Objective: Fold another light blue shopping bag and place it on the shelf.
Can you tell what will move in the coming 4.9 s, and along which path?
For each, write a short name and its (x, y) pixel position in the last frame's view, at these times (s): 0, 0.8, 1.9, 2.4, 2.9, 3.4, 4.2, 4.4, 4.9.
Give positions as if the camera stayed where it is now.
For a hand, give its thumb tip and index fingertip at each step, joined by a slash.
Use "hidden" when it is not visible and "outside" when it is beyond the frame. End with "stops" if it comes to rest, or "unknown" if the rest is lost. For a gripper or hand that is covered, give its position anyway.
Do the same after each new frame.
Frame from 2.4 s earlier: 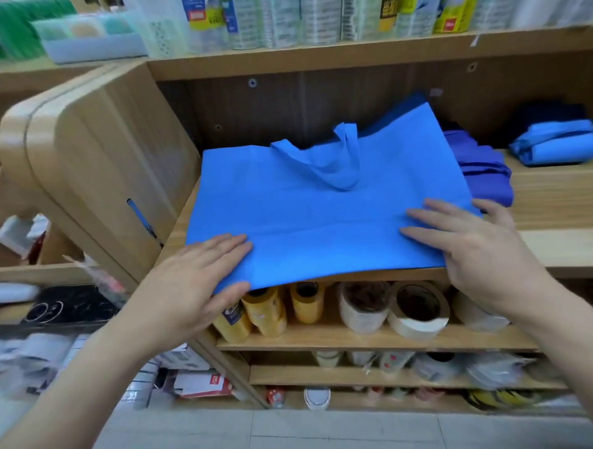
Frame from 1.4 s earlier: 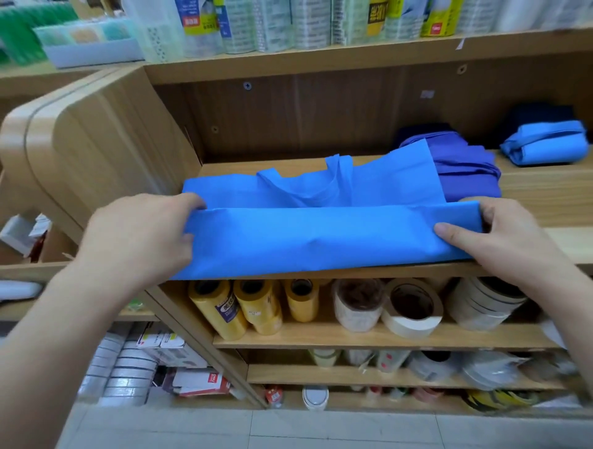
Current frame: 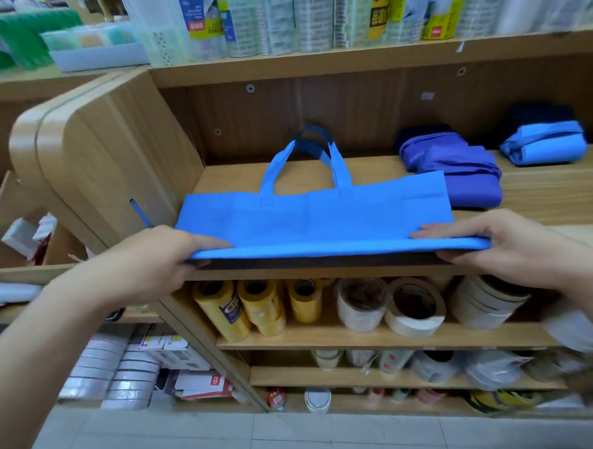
light blue shopping bag: (320, 220) (322, 244) (322, 252) (325, 263) (326, 263) (302, 163) (316, 198) (313, 257) (309, 281)
left hand: (197, 257)/(237, 250) (287, 273)/(286, 247) (300, 209)/(300, 192) (260, 224)/(300, 228) (290, 283)/(296, 245) (306, 227)/(297, 206) (285, 209)/(298, 192) (293, 215)/(299, 208) (268, 302)/(319, 244)
right hand: (438, 257)/(413, 241) (426, 220)/(463, 195) (317, 234)/(309, 199) (315, 228)/(307, 220) (354, 230)/(310, 221) (320, 204)/(318, 208) (335, 205)/(325, 191) (334, 212)/(325, 208) (353, 223)/(316, 218)

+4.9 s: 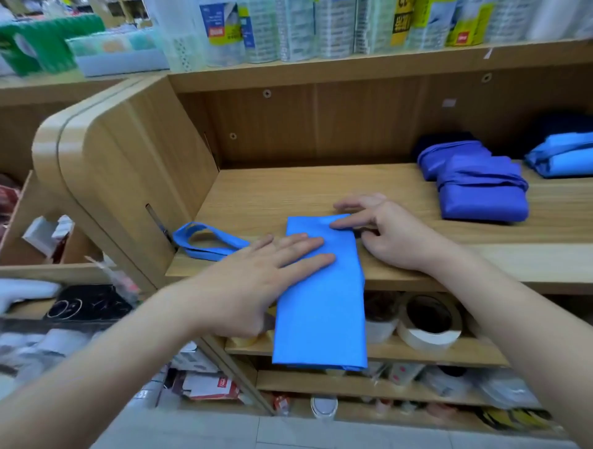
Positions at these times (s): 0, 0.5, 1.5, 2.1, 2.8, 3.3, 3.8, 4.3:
light blue shopping bag: (322, 292) (325, 293) (345, 259) (368, 282) (364, 254) (362, 243) (368, 251) (374, 260)
left hand: (279, 312)/(333, 255) (285, 308)/(327, 252) (346, 217)/(296, 147) (368, 251)/(357, 229) (358, 268)/(352, 244) (357, 246)/(336, 242) (373, 246)/(356, 216) (369, 244)/(377, 208)
right hand: (368, 233)/(330, 226) (358, 301)/(323, 238) (354, 206)/(350, 211) (360, 209)/(381, 189) (382, 222)/(387, 212) (390, 195)/(375, 196) (385, 205)/(378, 208) (364, 202)/(379, 232)

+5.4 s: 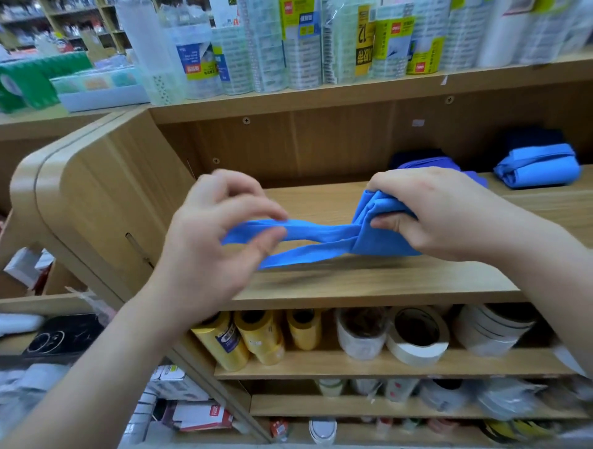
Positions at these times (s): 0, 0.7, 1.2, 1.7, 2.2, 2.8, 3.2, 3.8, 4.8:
light blue shopping bag: (380, 230) (374, 232) (375, 233) (348, 226) (341, 238) (382, 257) (397, 272) (388, 275) (353, 246)
right hand: (369, 217)/(371, 209) (356, 216)/(363, 208) (356, 220)/(361, 215) (351, 240)/(353, 210) (333, 218)/(322, 200) (345, 223)/(347, 239) (365, 248)/(352, 250) (354, 260)/(318, 200) (344, 221)/(341, 213)

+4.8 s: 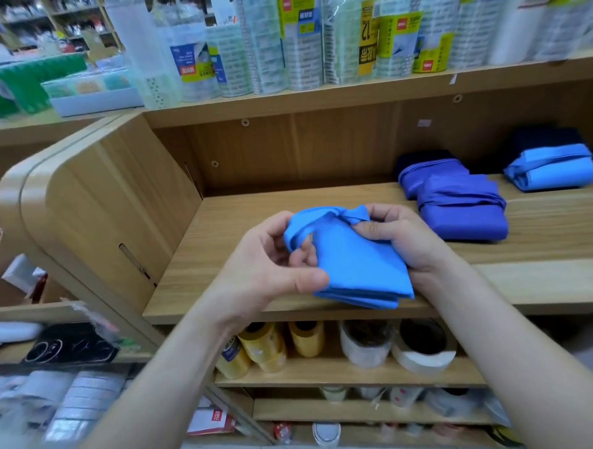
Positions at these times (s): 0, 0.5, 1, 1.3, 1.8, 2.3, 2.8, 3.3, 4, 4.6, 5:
light blue shopping bag: (357, 257) (348, 242) (355, 244) (344, 236) (345, 246) (369, 235) (366, 226) (354, 223) (342, 257) (352, 210) (337, 253)
left hand: (333, 288)/(318, 249) (337, 268)/(314, 247) (253, 167)/(281, 159) (273, 169)/(321, 164) (289, 208)/(285, 199) (353, 271)/(327, 233) (348, 251)/(340, 248) (347, 243)/(340, 256) (363, 251)/(338, 224) (362, 252)/(322, 206) (341, 251)/(307, 204)
right hand: (347, 230)/(344, 221) (342, 221)/(348, 200) (353, 235)/(357, 200) (355, 251)/(318, 174) (347, 257)/(336, 210) (372, 236)/(362, 197) (360, 214)/(374, 184) (357, 203)/(368, 181) (361, 205)/(363, 193) (392, 186)/(371, 202) (352, 218)/(337, 214)

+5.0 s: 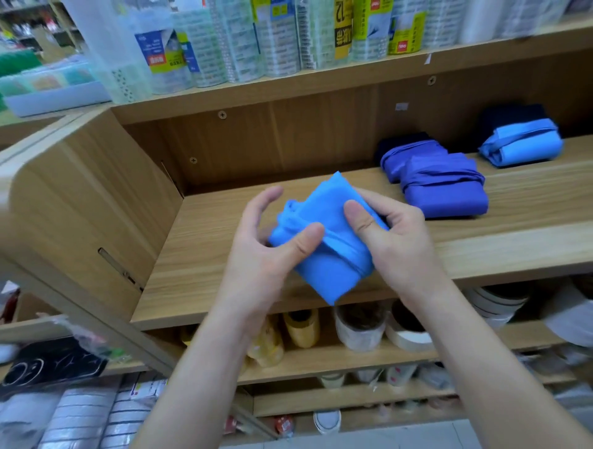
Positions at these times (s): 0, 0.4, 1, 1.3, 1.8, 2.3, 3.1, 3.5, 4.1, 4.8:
light blue shopping bag: (329, 238) (343, 269) (499, 318) outside outside (541, 139) (496, 147) (498, 140) stops
folded light blue shopping bag: (521, 140) (521, 140) (521, 140) (521, 140) (521, 140) (521, 140) (544, 137) (547, 135) (557, 132) (557, 132)
left hand: (333, 235)/(294, 192) (339, 246)/(331, 221) (470, 279)/(468, 287) (557, 251)/(561, 256) (588, 209)/(591, 166) (532, 177)/(521, 123) (489, 170)/(482, 131) (515, 149)/(483, 119) (485, 208)/(453, 148) outside
right hand: (341, 202)/(326, 199) (390, 216)/(366, 216) (518, 308)/(514, 263) outside outside (578, 141)/(587, 110) (551, 158)/(555, 132) (550, 143)/(571, 112) (568, 147)/outside outside

